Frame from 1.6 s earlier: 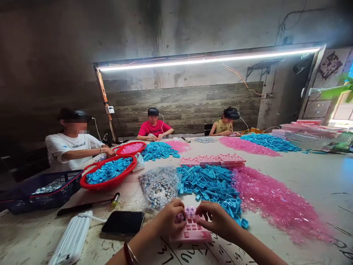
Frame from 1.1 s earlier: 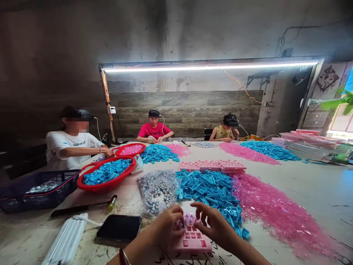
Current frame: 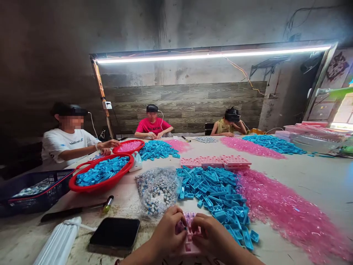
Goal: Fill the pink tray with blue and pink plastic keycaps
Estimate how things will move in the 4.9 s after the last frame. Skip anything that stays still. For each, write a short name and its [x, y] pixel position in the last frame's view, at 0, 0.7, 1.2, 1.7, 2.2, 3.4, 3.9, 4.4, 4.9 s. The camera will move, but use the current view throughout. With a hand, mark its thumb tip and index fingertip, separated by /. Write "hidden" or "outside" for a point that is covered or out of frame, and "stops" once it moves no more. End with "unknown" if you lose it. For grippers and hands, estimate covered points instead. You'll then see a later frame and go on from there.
left hand: [182, 234]/[187, 230] [187, 240]/[188, 230] [188, 237]/[190, 228] [189, 235]/[188, 233] [191, 233]/[189, 235] [189, 232]/[188, 236] [189, 232]/[187, 236] [162, 199]/[167, 194] [159, 200]/[166, 199]
right hand: [201, 239]/[193, 235] [198, 230]/[194, 227] [195, 234]/[190, 230] [192, 237]/[190, 239] [191, 232]/[191, 243] [193, 228]/[193, 238] [193, 230]/[196, 243] [262, 219]/[252, 208] [255, 221]/[249, 218]

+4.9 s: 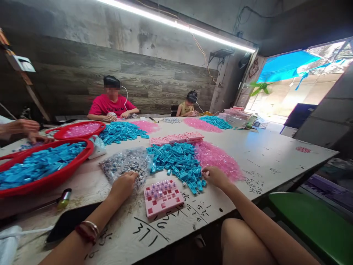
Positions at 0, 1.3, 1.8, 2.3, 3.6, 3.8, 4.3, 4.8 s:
pink plastic tray: [163, 198] [163, 198] [161, 199] [163, 205] [162, 204] [162, 204] stops
left hand: [132, 180]/[139, 177] [136, 180]/[139, 180] [156, 193]/[159, 191] [161, 200]/[162, 203] [159, 199]/[162, 201] [159, 199]/[161, 201] [158, 198]/[160, 200] [155, 199]/[158, 196]
right hand: [205, 174]/[202, 174] [180, 188]/[177, 186] [173, 202]/[168, 203] [178, 203]/[174, 202] [170, 200]/[166, 199] [170, 200]/[166, 199] [171, 197]/[165, 197] [162, 198]/[156, 197]

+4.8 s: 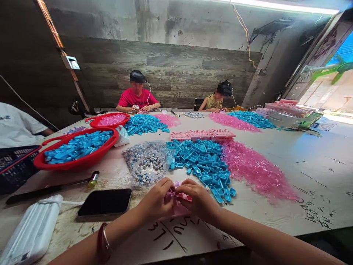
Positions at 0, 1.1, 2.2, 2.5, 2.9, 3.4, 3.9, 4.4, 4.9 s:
pink plastic tray: [176, 202] [172, 204] [172, 203] [173, 201] [182, 215] [176, 218] [175, 213] [175, 214] [175, 219]
left hand: [173, 197]/[176, 196] [174, 197]/[175, 203] [171, 195]/[173, 194] [169, 200]/[175, 183] [177, 219]/[187, 193] [181, 226]/[174, 200] [176, 215]/[176, 193] [177, 215]/[176, 195] [176, 205]/[178, 198]
right hand: [180, 198]/[173, 195] [177, 198]/[178, 206] [179, 195]/[174, 198] [178, 194]/[175, 180] [182, 216]/[187, 205] [179, 223]/[180, 207] [177, 209]/[176, 191] [178, 204]/[175, 201] [175, 207]/[181, 205]

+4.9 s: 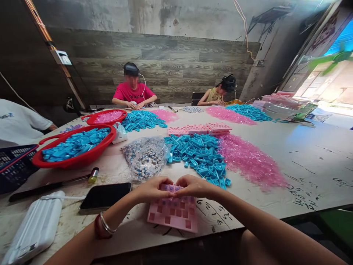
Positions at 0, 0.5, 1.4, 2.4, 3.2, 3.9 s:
pink plastic tray: [173, 208] [172, 212] [172, 203] [173, 205] [178, 190] [174, 187]
left hand: [174, 196]/[176, 189] [174, 198]/[170, 191] [167, 198]/[172, 182] [168, 205]/[173, 189] [172, 190]/[175, 173] [170, 183]/[171, 175]
right hand: [173, 197]/[179, 196] [172, 200]/[176, 198] [179, 190]/[173, 181] [181, 194]/[181, 200] [181, 188]/[183, 183] [177, 185]/[179, 183]

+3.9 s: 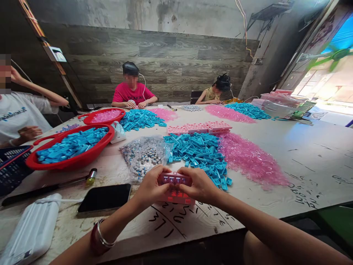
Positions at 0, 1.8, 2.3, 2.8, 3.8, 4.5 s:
left hand: [171, 183]/[172, 176] [142, 171]/[149, 171] [144, 168]/[149, 168] [154, 167]/[159, 167] [166, 178]/[169, 177] [166, 178]/[168, 177]

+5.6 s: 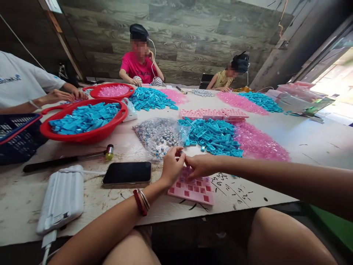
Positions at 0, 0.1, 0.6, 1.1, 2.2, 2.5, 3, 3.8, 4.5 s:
pink plastic tray: [191, 186] [192, 186] [195, 188] [203, 188] [202, 187] [203, 185] [198, 176] stops
small blue key switch: [178, 158] [178, 158] [207, 160] hidden hidden [234, 170] [234, 170] [234, 170] hidden
left hand: [184, 154]/[185, 151] [184, 154]/[185, 149] [197, 162]/[195, 150] [202, 176]/[208, 165] [197, 187]/[204, 166] [197, 185]/[202, 164] [196, 175]/[194, 159] [195, 176]/[196, 164] [195, 174]/[197, 165]
right hand: [189, 181]/[187, 168] [189, 182]/[185, 168] [209, 164]/[207, 161] [203, 173]/[201, 174] [200, 181]/[201, 182] [207, 170]/[205, 168] [208, 166]/[203, 158] [209, 174]/[205, 171] [200, 173]/[198, 173]

